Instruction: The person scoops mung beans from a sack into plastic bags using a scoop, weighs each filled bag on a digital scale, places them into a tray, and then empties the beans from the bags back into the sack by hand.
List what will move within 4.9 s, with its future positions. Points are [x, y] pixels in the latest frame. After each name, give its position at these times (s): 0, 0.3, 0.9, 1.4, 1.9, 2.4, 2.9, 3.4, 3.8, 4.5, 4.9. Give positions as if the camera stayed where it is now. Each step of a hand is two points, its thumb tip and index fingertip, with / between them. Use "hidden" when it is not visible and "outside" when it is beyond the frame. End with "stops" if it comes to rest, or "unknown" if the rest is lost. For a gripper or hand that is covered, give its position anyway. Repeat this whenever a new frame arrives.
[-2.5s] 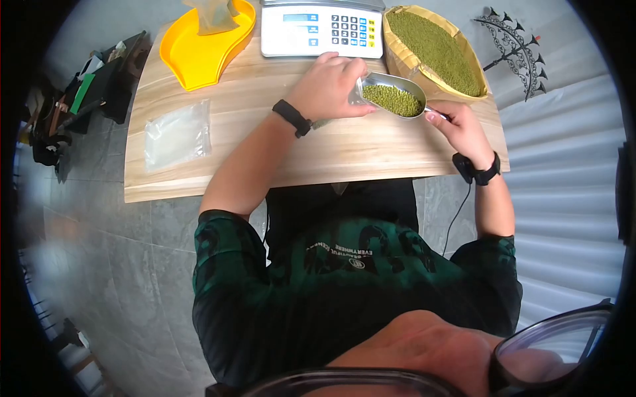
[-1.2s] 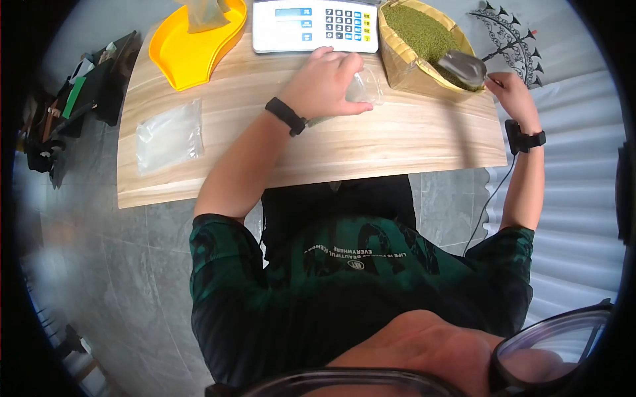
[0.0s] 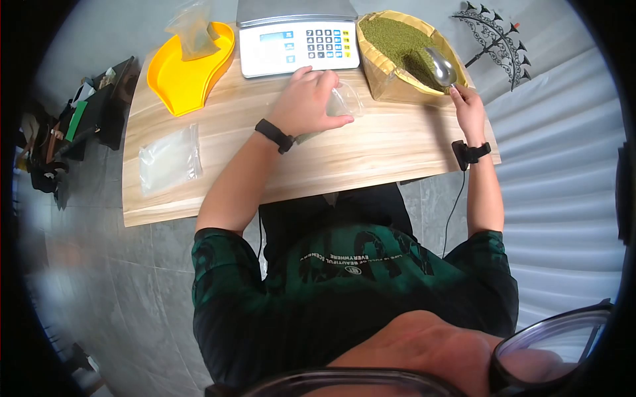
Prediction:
metal scoop: [441, 68] [448, 62] [382, 109] [375, 100] [440, 73] [431, 64] [443, 72] [443, 60] [394, 97] [363, 98] [408, 52]
right hand: [450, 89]/[451, 87] [458, 86]/[459, 84] [411, 128]/[406, 117] [409, 104]/[409, 96] [468, 88]/[464, 83] [441, 68]/[444, 69] [456, 84]/[458, 86] [454, 84]/[455, 81] [419, 119]/[416, 113] [394, 95]/[393, 89] [441, 67]/[436, 61]

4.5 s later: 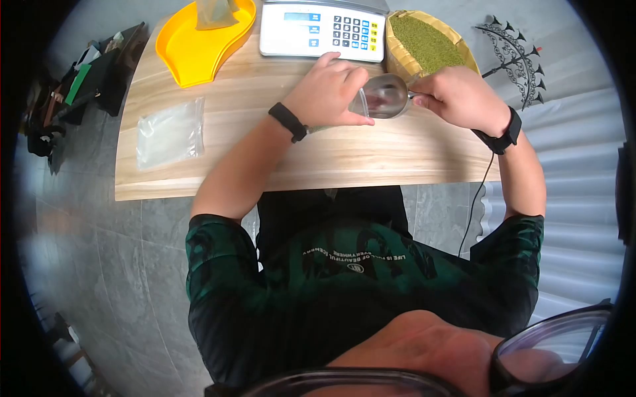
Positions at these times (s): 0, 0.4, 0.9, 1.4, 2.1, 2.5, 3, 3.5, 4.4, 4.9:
metal scoop: [388, 96] [438, 58] [446, 78] stops
clear plastic zip bag: [356, 103] [358, 95] [353, 97] [345, 71] outside stops
left hand: [368, 121]/[359, 82] [366, 116]/[357, 78] [365, 116]/[357, 78] [354, 115]/[348, 106] outside outside [362, 50]/[363, 62] [348, 56]/[349, 69] [351, 61]/[358, 65] [351, 63]/[356, 70]
right hand: [421, 100]/[420, 93] [469, 80]/[464, 73] [434, 85]/[439, 68] [369, 57]/[358, 55] outside outside [365, 51]/[353, 50] [349, 63]/[334, 57] [358, 59]/[339, 56] [356, 61]/[338, 59]

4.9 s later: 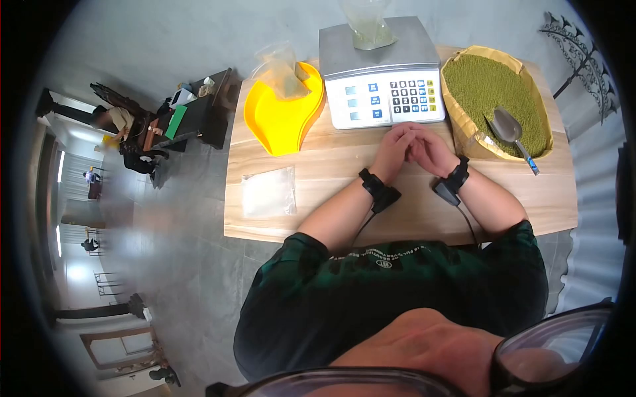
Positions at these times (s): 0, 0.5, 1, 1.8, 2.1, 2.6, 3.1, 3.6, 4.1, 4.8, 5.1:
clear plastic zip bag: [369, 25] [369, 25] [369, 25] [369, 25] [369, 25] [346, 49] [284, 107] [289, 94] [274, 98] stops
left hand: [411, 132]/[417, 138] [411, 132]/[414, 140] [410, 131]/[407, 144] [389, 48]/[382, 49] [381, 10]/outside [339, 18]/[318, 16] [281, 90]/[273, 84] [281, 91]/[275, 84] [261, 90]/[253, 87] [256, 111]/[232, 94] [295, 197]/[279, 203]

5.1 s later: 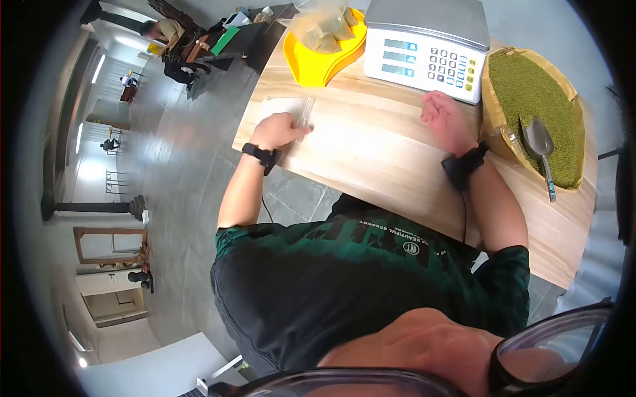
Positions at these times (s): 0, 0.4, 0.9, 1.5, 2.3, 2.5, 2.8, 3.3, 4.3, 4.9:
metal scoop: [539, 139] [539, 139] [539, 139] [539, 139] [539, 131] [535, 121] [541, 125] [570, 147] [463, 144] [481, 141]
clear plastic zip bag: [292, 110] [311, 104] [407, 108] [433, 152] [432, 126] [434, 122] [436, 124] [437, 130] [428, 133] [431, 134]
left hand: [306, 127]/[290, 128] [318, 122]/[313, 128] [402, 110]/[397, 120] [423, 178]/[471, 120] [427, 160]/[454, 97] [429, 155]/[454, 95] [430, 153]/[452, 92] [431, 153]/[458, 103] [431, 159]/[459, 108] [432, 155]/[458, 109]
right hand: [431, 100]/[422, 102] [430, 102]/[423, 101] [423, 125]/[420, 111] [449, 179]/[452, 184] [543, 145]/[550, 156] [538, 132]/[545, 142] [545, 139]/[549, 146] [562, 178]/[561, 183] [485, 164]/[493, 162] [507, 164]/[513, 167]

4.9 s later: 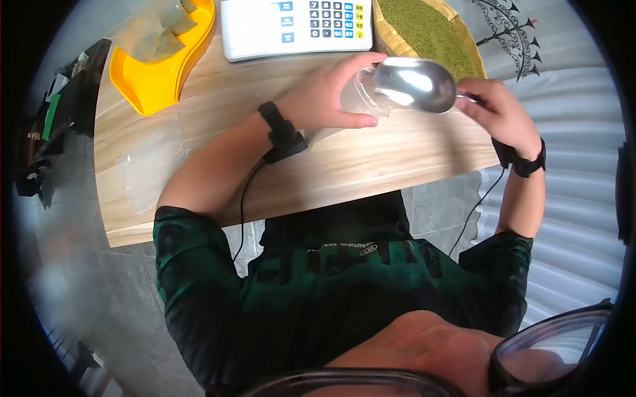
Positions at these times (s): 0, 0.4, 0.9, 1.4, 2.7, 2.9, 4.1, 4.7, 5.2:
metal scoop: [420, 85] [469, 76] [433, 51] [458, 61] [408, 122] [405, 118] [456, 65] [455, 62] [473, 69]
clear plastic zip bag: [358, 97] [362, 100] [363, 105] [366, 107] [359, 111] [358, 112] [360, 106] stops
left hand: [369, 121]/[381, 59] [369, 124]/[378, 75] [367, 129]/[362, 88] [366, 132]/[370, 87] [368, 134]/[365, 87] [368, 135]/[363, 89] [366, 127]/[362, 86] stops
right hand: [460, 100]/[462, 100] [489, 90]/[490, 92] [444, 61]/[448, 64] [466, 80]/[466, 85] [439, 144]/[437, 143] [440, 136]/[442, 133] [471, 77]/[474, 78] [465, 75]/[467, 79] [478, 94]/[477, 94]

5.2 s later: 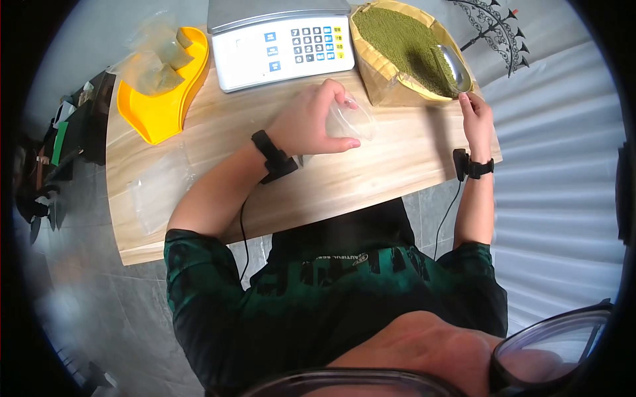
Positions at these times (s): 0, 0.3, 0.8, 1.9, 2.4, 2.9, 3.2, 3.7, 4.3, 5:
metal scoop: [453, 70] [457, 64] [426, 101] [386, 125] [445, 82] [414, 64] [423, 69] [456, 62] [409, 114] [384, 127]
right hand: [462, 94]/[461, 95] [465, 90]/[464, 91] [443, 133]/[437, 130] [424, 135]/[424, 127] [469, 100]/[470, 99] [427, 72]/[431, 74] [437, 79]/[442, 81] [464, 86]/[464, 88] [441, 137]/[436, 128] [422, 139]/[423, 130]

